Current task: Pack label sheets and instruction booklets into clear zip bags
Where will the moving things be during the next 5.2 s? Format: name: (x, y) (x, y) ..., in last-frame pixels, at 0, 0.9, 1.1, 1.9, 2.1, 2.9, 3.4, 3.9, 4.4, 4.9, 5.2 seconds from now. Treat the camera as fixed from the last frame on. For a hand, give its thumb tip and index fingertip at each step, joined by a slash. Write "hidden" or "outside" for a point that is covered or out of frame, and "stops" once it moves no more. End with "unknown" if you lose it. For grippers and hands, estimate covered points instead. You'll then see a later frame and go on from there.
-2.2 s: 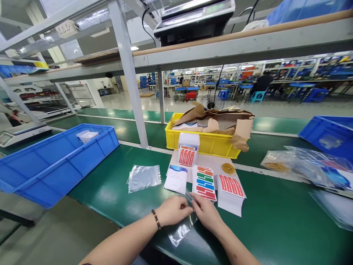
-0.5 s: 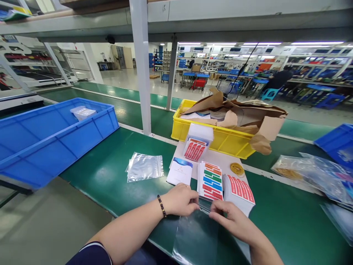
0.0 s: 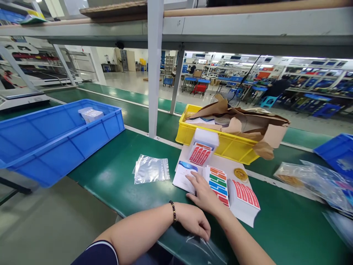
clear zip bag: (201, 247) (249, 248) (249, 248) (249, 248) (249, 248) (249, 248) (249, 248) (249, 248) (249, 248) (249, 248) (226, 237)
white and blue instruction booklet: (185, 177) (206, 206) (211, 217) (200, 217) (222, 231) (223, 238) (216, 223) hidden hidden hidden hidden
multicolor label sheet: (218, 186) (218, 186) (218, 186) (219, 207) (211, 216) (211, 223) (205, 209) (198, 197) (210, 189) (216, 192) (251, 182)
red label sheet: (246, 194) (246, 194) (246, 194) (246, 194) (246, 194) (244, 191) (223, 194) (205, 202) (207, 210) (211, 213) (235, 192)
left hand: (207, 240)/(207, 245) (204, 191)/(214, 197) (211, 208)/(218, 207) (206, 191)/(217, 202) (213, 206)/(217, 203) (214, 213)/(220, 212) (204, 188)/(211, 195) (210, 195)/(212, 195) (214, 204)/(215, 204) (215, 207)/(217, 209) (212, 218)/(215, 219)
right hand: (190, 194)/(187, 179) (227, 214)/(217, 211) (232, 182)/(228, 178) (230, 192)/(227, 197) (229, 196)/(225, 199) (246, 194)/(247, 200) (231, 206)/(226, 200) (203, 217)/(198, 214) (225, 199)/(226, 205) (226, 201)/(224, 191) (249, 193)/(251, 193)

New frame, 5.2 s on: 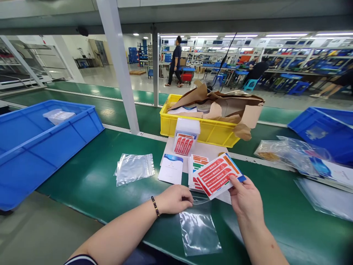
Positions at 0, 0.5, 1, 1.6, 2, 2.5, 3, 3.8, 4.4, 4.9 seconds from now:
clear zip bag: (199, 227) (185, 227) (185, 224) (189, 222) (187, 227) (191, 231) (186, 227) stops
multicolor label sheet: (228, 164) (213, 171) hidden hidden hidden hidden hidden hidden hidden hidden
red label sheet: (216, 175) (205, 187) (185, 223) (189, 223) (187, 228) (190, 232) (186, 228) stops
clear zip bag: hidden hidden hidden (135, 168) (135, 168) (135, 168) (136, 167) (175, 194) (168, 186) (188, 191)
left hand: (194, 205)/(197, 206) (194, 198)/(194, 200) (193, 191)/(193, 191) (193, 191)/(191, 193) (195, 196)/(194, 198) (177, 173)/(180, 168) (145, 162)/(145, 164) (189, 190)/(185, 195) (189, 188)/(188, 192) (186, 190)/(183, 193)
right hand: (228, 175)/(230, 174) (216, 180)/(217, 176) (198, 201)/(193, 203) (200, 192)/(202, 197) (195, 195)/(197, 201) (186, 208)/(183, 192) unknown

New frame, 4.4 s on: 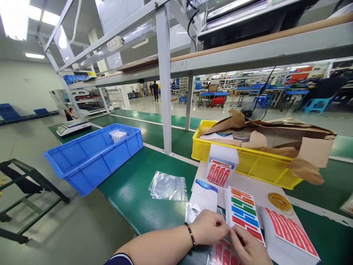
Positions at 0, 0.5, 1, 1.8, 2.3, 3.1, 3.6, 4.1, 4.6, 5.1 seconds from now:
clear zip bag: (202, 216) (227, 230) (230, 261) outside outside stops
white and blue instruction booklet: (204, 197) (204, 197) (204, 197) (199, 200) (207, 195) (229, 250) (228, 251) outside outside outside
multicolor label sheet: (244, 213) (244, 213) (244, 213) (244, 213) (244, 213) (243, 211) (248, 209) (229, 245) stops
red label sheet: (290, 233) (290, 233) (290, 233) (290, 233) (290, 233) (290, 233) (290, 233) (290, 233) (282, 228) (287, 232)
left hand: (227, 229)/(226, 235) (223, 230)/(219, 234) (227, 238)/(228, 235) outside (208, 196)/(232, 223) (228, 231)/(237, 233) (228, 232)/(234, 233) (229, 224)/(238, 229) (231, 232)/(239, 230) (232, 233)/(239, 232)
right hand: (228, 230)/(230, 242) (236, 226)/(236, 227) (241, 244)/(242, 254) (201, 218)/(196, 203) (242, 224)/(231, 217) (249, 206)/(250, 200) (263, 193)/(264, 199) (244, 222)/(244, 229) (273, 231)/(288, 240) (285, 240)/(285, 239)

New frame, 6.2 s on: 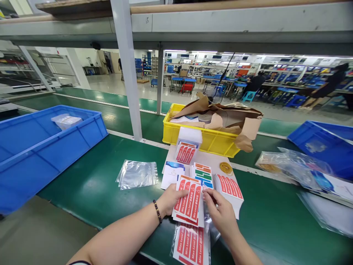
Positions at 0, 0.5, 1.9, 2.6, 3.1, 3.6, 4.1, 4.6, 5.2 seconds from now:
clear zip bag: (211, 230) (211, 230) (194, 213) (191, 229) (190, 231) (191, 236) stops
multicolor label sheet: (191, 180) (197, 187) (199, 185) hidden hidden hidden hidden hidden hidden
red label sheet: (188, 199) (192, 207) (195, 204) (189, 230) (190, 234) stops
clear zip bag: hidden hidden (139, 174) (139, 174) (139, 174) (139, 174) (139, 174) (168, 191) (174, 212)
left hand: (191, 193)/(193, 190) (195, 202)/(197, 199) (194, 201)/(193, 202) (192, 198)/(190, 199) (194, 201)/(192, 197) (180, 178)/(183, 183) (155, 171)/(155, 174) (167, 189)/(166, 193) (193, 190)/(193, 198)
right hand: (204, 197)/(199, 195) (206, 193)/(204, 188) (205, 195)/(202, 188) (199, 202)/(200, 205) (198, 202)/(196, 201) (175, 248)/(171, 211) (193, 208)/(187, 195) (195, 196)/(187, 191) (196, 200)/(188, 189)

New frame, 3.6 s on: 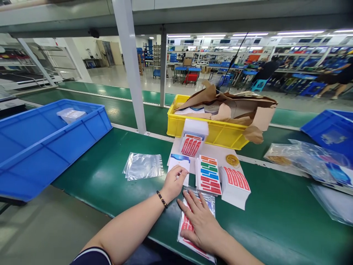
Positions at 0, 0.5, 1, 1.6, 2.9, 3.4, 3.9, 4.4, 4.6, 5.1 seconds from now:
clear zip bag: (145, 166) (144, 167) (174, 183) (181, 202) (197, 196) (193, 189) (200, 212) (193, 223) (192, 219) (226, 236)
white and blue instruction booklet: (179, 167) (179, 167) (179, 167) (179, 167) (179, 167) (179, 167) (179, 167) (178, 169) (179, 169) (203, 160)
left hand: (186, 170)/(189, 175) (161, 163)/(160, 166) (173, 180)/(172, 185) (199, 182)/(199, 190) (195, 188)/(190, 194) (193, 177)/(192, 185) (199, 200)/(195, 201) (203, 234)/(203, 232) (202, 229)/(200, 227) (191, 173)/(210, 197)
right hand: (182, 235)/(178, 201) (199, 199)/(194, 187) (202, 188)/(193, 183) (202, 191)/(194, 180) (205, 186)/(205, 183) (201, 193)/(196, 185) (221, 212)/(224, 218) (181, 172)/(177, 158) (179, 172)/(176, 154) (210, 156)/(206, 153)

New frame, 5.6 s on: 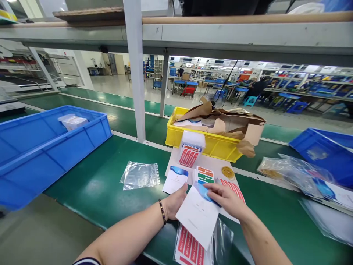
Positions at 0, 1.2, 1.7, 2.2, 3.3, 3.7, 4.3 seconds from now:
white and blue instruction booklet: (199, 213) (200, 225) (200, 226) (200, 228) (200, 229) (199, 229) (192, 227)
multicolor label sheet: (205, 177) (209, 185) (209, 184) (209, 182) (210, 179) (214, 180) (212, 212)
left hand: (190, 188)/(207, 203) (200, 209)/(207, 214) (201, 210)/(206, 215) (201, 212)/(204, 216) (202, 215)/(204, 219) (202, 215)/(204, 218) (201, 203)/(204, 208)
right hand: (211, 188)/(205, 184) (219, 171)/(219, 175) (217, 170)/(219, 175) (219, 169)/(218, 173) (216, 165)/(214, 168) (220, 164)/(219, 169) (216, 185)/(217, 191)

